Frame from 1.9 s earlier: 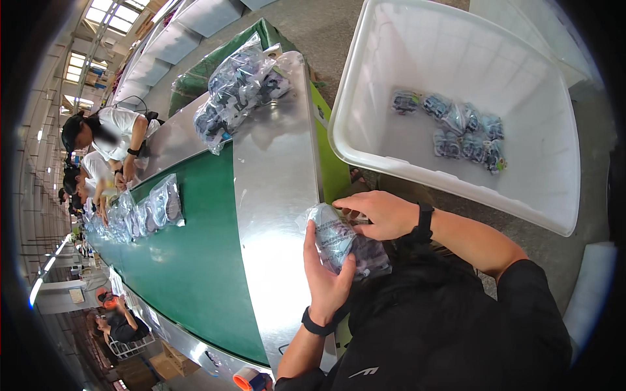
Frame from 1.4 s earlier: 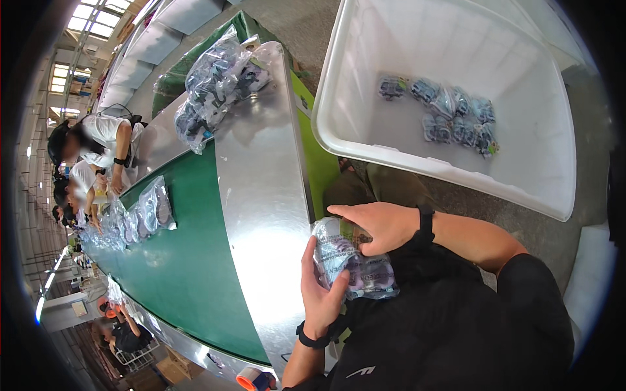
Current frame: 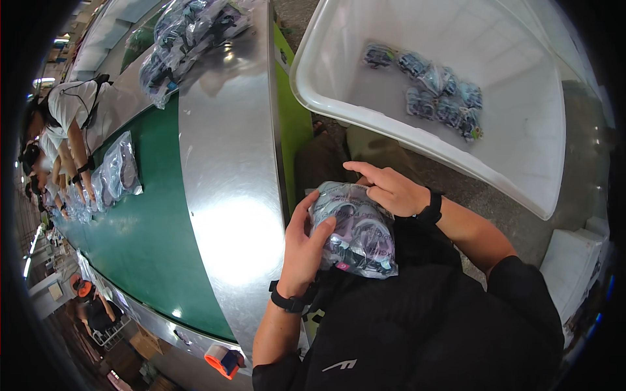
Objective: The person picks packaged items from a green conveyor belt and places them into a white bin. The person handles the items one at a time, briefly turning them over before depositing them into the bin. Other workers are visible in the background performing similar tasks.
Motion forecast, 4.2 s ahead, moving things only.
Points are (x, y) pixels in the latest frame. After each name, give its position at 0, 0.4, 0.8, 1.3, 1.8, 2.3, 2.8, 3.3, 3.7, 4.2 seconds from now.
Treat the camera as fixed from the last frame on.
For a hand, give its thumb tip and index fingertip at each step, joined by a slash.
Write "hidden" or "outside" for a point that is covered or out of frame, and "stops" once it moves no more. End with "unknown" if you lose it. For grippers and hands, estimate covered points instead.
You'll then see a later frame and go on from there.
bagged pair of blue children's shoes: (352, 230) (351, 228) (335, 203) (348, 154) (409, 89) (396, 84) stops
bagged pair of blue children's shoes: (121, 168) (121, 168) (121, 168) (121, 168) (121, 168) (121, 168) (137, 159) (170, 190) (179, 184) (181, 169)
left hand: (333, 219)/(319, 194) (326, 219)/(315, 194) (303, 217)/(303, 192) (332, 237)/(307, 200) (276, 244)/(268, 223) (182, 187)/(172, 180) (157, 167)/(144, 164) (195, 219)/(186, 208) (165, 231)/(166, 229) (179, 188)/(156, 179)
right hand: (372, 191)/(346, 164) (367, 185)/(347, 162) (385, 166)/(374, 157) (414, 129)/(395, 109) (436, 86)/(442, 82) (421, 131)/(421, 122) (424, 125)/(422, 120) (424, 121)/(422, 118) (422, 114)/(421, 113) (423, 116)/(420, 114)

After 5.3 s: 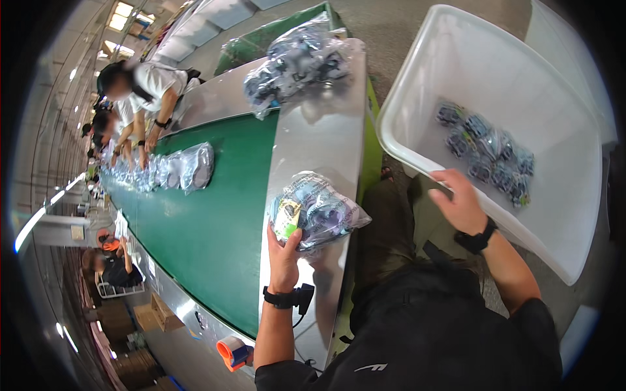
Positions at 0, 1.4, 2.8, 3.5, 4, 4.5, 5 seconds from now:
bagged pair of blue children's shoes: (317, 210) (330, 218) (477, 169) (438, 139) stops
bagged pair of blue children's shoes: (197, 166) (197, 166) (197, 166) (197, 166) (197, 166) (227, 172) (265, 196)
left hand: (300, 233)/(283, 212) (300, 232)/(297, 207) (285, 222)/(291, 218) (277, 215)/(283, 210) (247, 178)/(244, 176) (218, 178)/(210, 185) (251, 213)/(236, 201)
right hand: (435, 195)/(434, 177) (354, 229)/(358, 183) (489, 153)/(495, 153) (482, 210)/(485, 197) (485, 211)/(490, 198) stops

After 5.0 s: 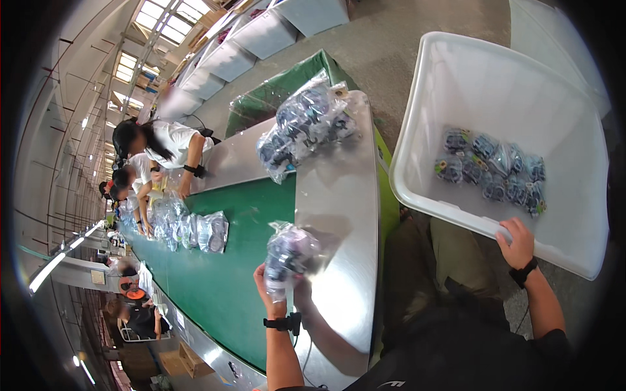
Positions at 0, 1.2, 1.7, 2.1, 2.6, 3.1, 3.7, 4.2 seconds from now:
bagged pair of blue children's shoes: (291, 256) (417, 274) (450, 248) (480, 226) (537, 190) hidden hidden hidden
bagged pair of blue children's shoes: (212, 232) (212, 232) (212, 232) (212, 232) (212, 232) (212, 232) (212, 232) (234, 231)
left hand: (279, 273)/(263, 262) (371, 302)/(352, 255) (395, 267)/(389, 238) (421, 238)/(429, 227) (397, 255)/(381, 229) (341, 273)/(336, 258) (275, 257)/(269, 249) (253, 240)/(236, 236)
right hand: (501, 235)/(505, 226) (443, 275)/(436, 249) (455, 282)/(457, 245) (450, 254)/(450, 240) (533, 215)/(540, 196) (532, 232)/(533, 219) (514, 236)/(516, 230) (518, 233)/(519, 227)

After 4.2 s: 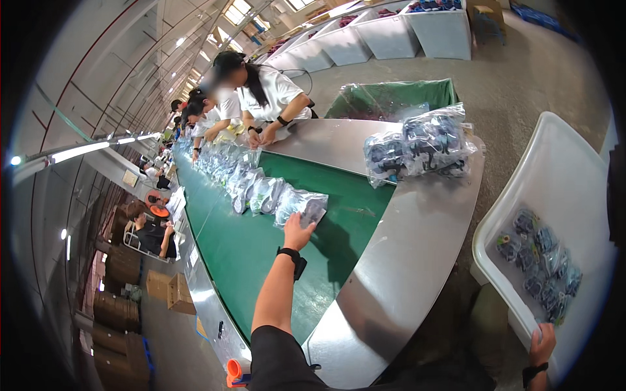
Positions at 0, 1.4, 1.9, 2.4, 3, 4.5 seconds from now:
bagged pair of blue children's shoes: (301, 208) (324, 252) (411, 302) (413, 304) (434, 292) (534, 311)
left hand: (314, 225)/(298, 212) (306, 265)/(320, 259) (386, 322)/(389, 298) (397, 326)/(392, 300) (438, 316)/(431, 290) (396, 295)/(400, 284)
right hand: (538, 333)/(541, 328) (539, 329)/(543, 321) (449, 327)/(447, 309) (458, 315)/(445, 314) (489, 297)/(479, 288) (528, 335)/(538, 321)

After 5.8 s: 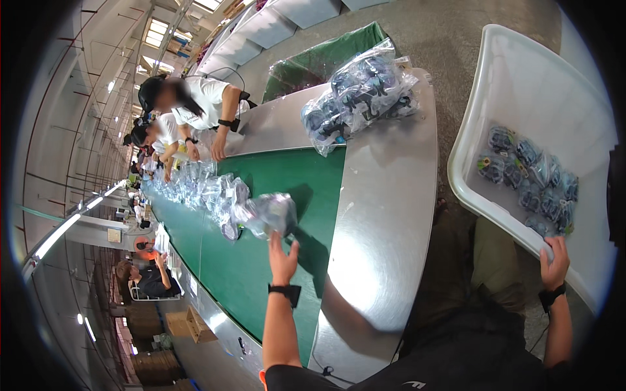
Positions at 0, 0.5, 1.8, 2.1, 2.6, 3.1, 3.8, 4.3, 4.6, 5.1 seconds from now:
bagged pair of blue children's shoes: (268, 214) (296, 233) (424, 275) (429, 269) (439, 264) (436, 266) (508, 207) (534, 200) (522, 217) (522, 217)
left hand: (294, 243)/(276, 231) (272, 247)/(286, 240) (379, 298)/(404, 269) (395, 300)/(414, 263) (419, 308)/(423, 261) (419, 316)/(409, 268) (378, 287)/(379, 265) (342, 278)/(346, 268) (342, 271)/(346, 259) (304, 241)/(301, 233)
right hand: (546, 251)/(549, 242) (543, 248)/(548, 238) (457, 309)/(458, 245) (472, 297)/(469, 240) (487, 280)/(482, 227) (486, 298)/(486, 232) (549, 206)/(543, 183) (558, 203)/(567, 190) (551, 214)/(551, 204) (529, 233)/(531, 223)

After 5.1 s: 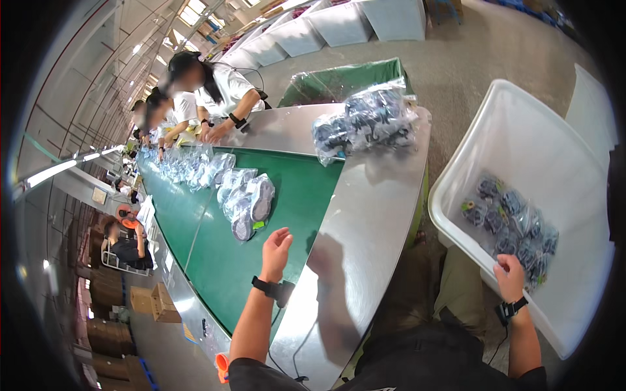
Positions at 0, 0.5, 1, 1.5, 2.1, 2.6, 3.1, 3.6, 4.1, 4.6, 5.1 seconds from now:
bagged pair of blue children's shoes: (251, 206) (256, 205) (286, 220) (291, 218) (367, 263) (399, 271) (407, 279) (474, 245) (516, 225) (493, 235) (493, 235)
left hand: (290, 236)/(287, 229) (278, 215)/(261, 205) (277, 238)/(280, 233) (270, 219)/(275, 220) (331, 266)/(342, 251) (373, 304)/(345, 260) (367, 303)/(361, 266) (348, 277)/(359, 256) (324, 269)/(333, 265) (317, 269)/(326, 264) (325, 268)/(335, 264)
right hand: (497, 268)/(500, 260) (500, 264)/(503, 259) (499, 263)/(502, 259) (494, 267)/(499, 260) (414, 284)/(411, 265) (427, 291)/(432, 256) (438, 290)/(437, 259) (496, 235)/(486, 221) (523, 220)/(525, 217) (512, 236)/(517, 233) (483, 257)/(485, 247)

